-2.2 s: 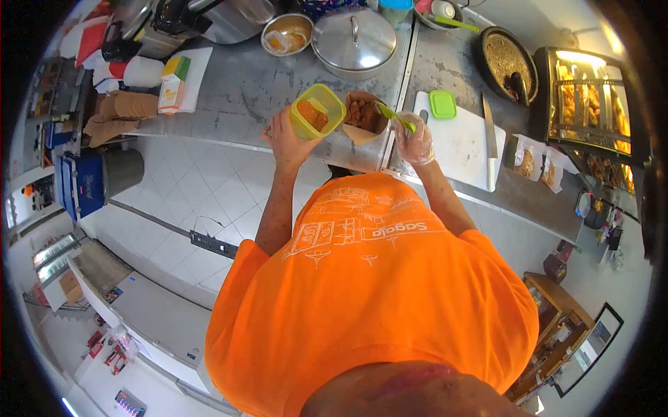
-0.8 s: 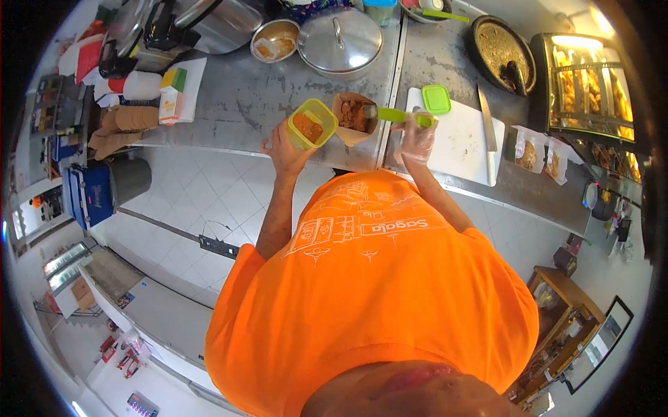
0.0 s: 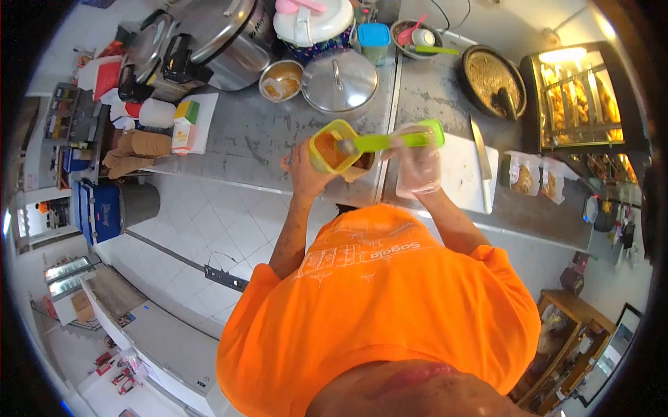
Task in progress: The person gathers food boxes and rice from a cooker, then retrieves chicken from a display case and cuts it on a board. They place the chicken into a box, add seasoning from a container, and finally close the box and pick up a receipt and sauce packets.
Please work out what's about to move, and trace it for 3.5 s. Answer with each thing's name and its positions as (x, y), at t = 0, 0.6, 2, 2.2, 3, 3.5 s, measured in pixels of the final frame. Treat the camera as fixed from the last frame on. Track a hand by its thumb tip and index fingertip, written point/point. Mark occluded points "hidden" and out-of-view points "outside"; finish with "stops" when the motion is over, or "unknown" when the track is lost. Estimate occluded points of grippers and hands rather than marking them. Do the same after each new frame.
yellow seasoning container: (334, 148) (328, 180) (411, 102) (413, 80) (392, 66) (392, 66)
green container lid: (431, 132) hidden (417, 89) (414, 72) (389, 55) (389, 55)
green-handled spoon: (384, 142) (376, 36) stops
left hand: (341, 169)/(314, 139) (337, 196)/(312, 169) (408, 130)/(399, 103) (379, 142)/(372, 121) (344, 175)/(341, 165) (405, 171)/(400, 155)
right hand: (400, 139)/(406, 130) (380, 62)/(369, 49) (410, 93)/(419, 77) (404, 83)/(415, 64) (427, 94)/(437, 88) (483, 192)/(486, 188)

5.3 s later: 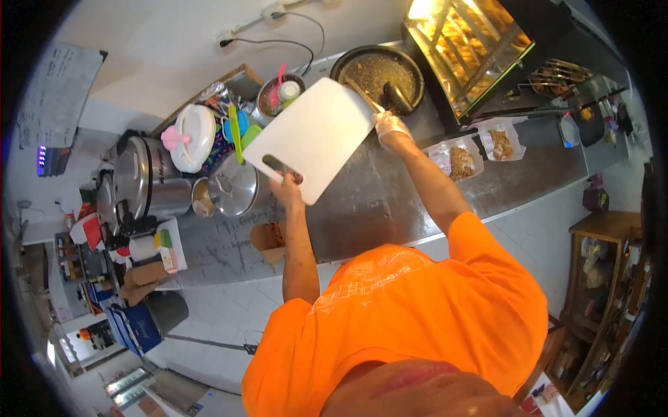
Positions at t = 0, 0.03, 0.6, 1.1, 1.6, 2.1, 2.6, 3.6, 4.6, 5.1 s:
brown paper food box: (269, 240) (269, 240) (269, 240) (269, 240) (269, 240) (269, 240) (269, 240) (269, 240) (269, 240) (296, 211)
white cutting board: (310, 139) (310, 140) (369, 57) (426, 53) stops
sliding glass display door: hidden hidden hidden (594, 96) (594, 96) (594, 96) (594, 96) (586, 91) (543, 82) (553, 87)
left hand: (287, 175)/(279, 170) (287, 176)/(279, 170) (330, 50)/(331, 47) (440, 30)/(420, 33) (449, 134)/(433, 119) (344, 227)/(347, 224) (356, 162)/(398, 158) (426, 26)/(407, 20) (265, 253)/(261, 263) (297, 238)/(291, 231)
right hand: (376, 123)/(376, 121) (378, 114)/(381, 115) (417, 199)/(415, 194) (450, 227)/(451, 218) (461, 190)/(465, 179) (347, 188)/(353, 177) (389, 195)/(394, 173) (569, 100)/(567, 95) (504, 102)/(507, 93) (437, 188)/(432, 172)

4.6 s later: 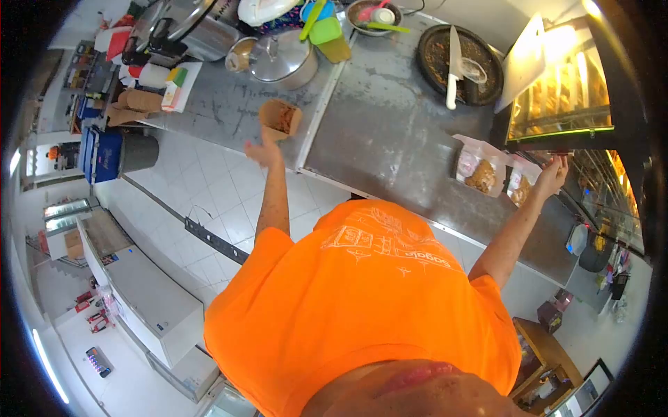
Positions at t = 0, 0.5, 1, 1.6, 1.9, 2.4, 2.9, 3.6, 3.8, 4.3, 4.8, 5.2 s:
brown paper food box: (280, 119) (322, 108) (497, 282) (548, 259) (554, 243) (554, 243) (554, 243) (564, 257) (564, 264) (562, 260) (559, 267) (560, 268)
white chicken and rice box: (479, 169) (479, 169) (479, 169) (475, 166) (482, 170) (503, 226) (510, 234) (516, 235) stops
white chicken and rice box: (521, 183) (521, 183) (521, 183) (520, 186) (518, 186) (527, 242) (531, 244) stops
sliding glass display door: (590, 182) (591, 198) stops
left hand: (267, 127)/(256, 136) (307, 130)/(305, 121) (505, 268)/(505, 261) (510, 180)/(499, 176) (504, 186)/(500, 182) (519, 238)/(514, 235) (525, 238)/(520, 237) (548, 278)/(555, 263) (552, 283)/(566, 267) (562, 270)/(572, 254) (561, 269)/(570, 259) (563, 276)/(568, 267)
right hand: (556, 157)/(562, 155) (460, 171)/(463, 157) (483, 301)/(519, 305) (546, 270)/(557, 276) (544, 265)/(556, 268) (535, 261)/(537, 253) (540, 252)/(537, 256) (559, 266)/(576, 264) (561, 281)/(574, 274) (567, 270)/(576, 260) (567, 273)/(573, 265) (567, 271)/(571, 264)

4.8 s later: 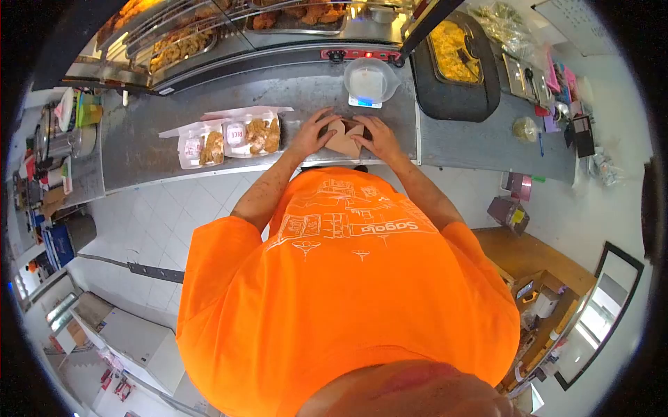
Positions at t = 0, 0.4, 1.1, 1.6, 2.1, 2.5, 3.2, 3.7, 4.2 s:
brown paper food box: (343, 137) (347, 137) (341, 139) (339, 138) (338, 138) (339, 139) (335, 141) (335, 140) (310, 97)
left hand: (336, 136)/(338, 114) (341, 144)/(341, 126) (333, 135)/(323, 124) (335, 141)/(333, 138) (331, 139)/(330, 136) (334, 138)/(332, 135) (326, 139)/(323, 133) (327, 133)/(325, 128) (220, 147)/(210, 147)
right hand: (355, 136)/(354, 117) (363, 134)/(354, 119) (346, 147)/(345, 136) (341, 142)/(346, 132) (340, 139)/(343, 135) (340, 141)/(340, 136) (346, 128)/(346, 125) (333, 134)/(334, 127) (299, 119)/(312, 89)

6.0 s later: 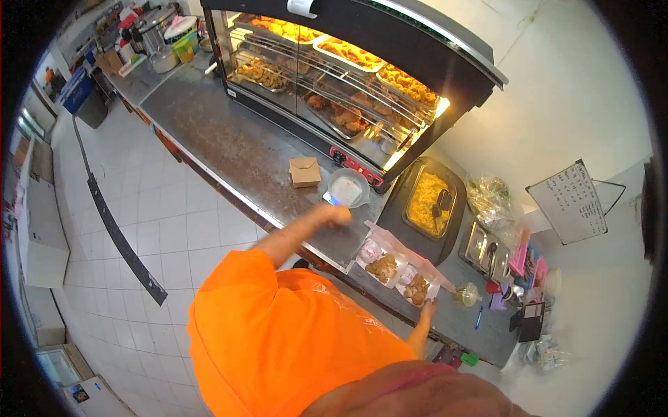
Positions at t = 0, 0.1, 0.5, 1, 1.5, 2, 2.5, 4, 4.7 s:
white paper receipt: (302, 7) (302, 7) (320, 12) (460, 186) (456, 210) (466, 212) (453, 234) (493, 275) (503, 264)
green sauce packet: hidden hidden hidden hidden hidden (511, 201) (484, 238) hidden hidden
left hand: (350, 221)/(346, 221) (333, 145)/(331, 145) (336, 18)/outside (475, 206)/(478, 181) (469, 223)/(467, 201) (481, 227)/(480, 208) (467, 247)/(464, 241) (498, 284)/(504, 270) (506, 272)/(510, 260)
right hand: (428, 299)/(436, 297) (429, 303)/(439, 301) (463, 296)/(470, 295) (521, 223)/(520, 220) (502, 198)/(503, 194) (516, 201)/(517, 201) (495, 240)/(489, 240) (553, 289)/(553, 289) (549, 286)/(550, 286)

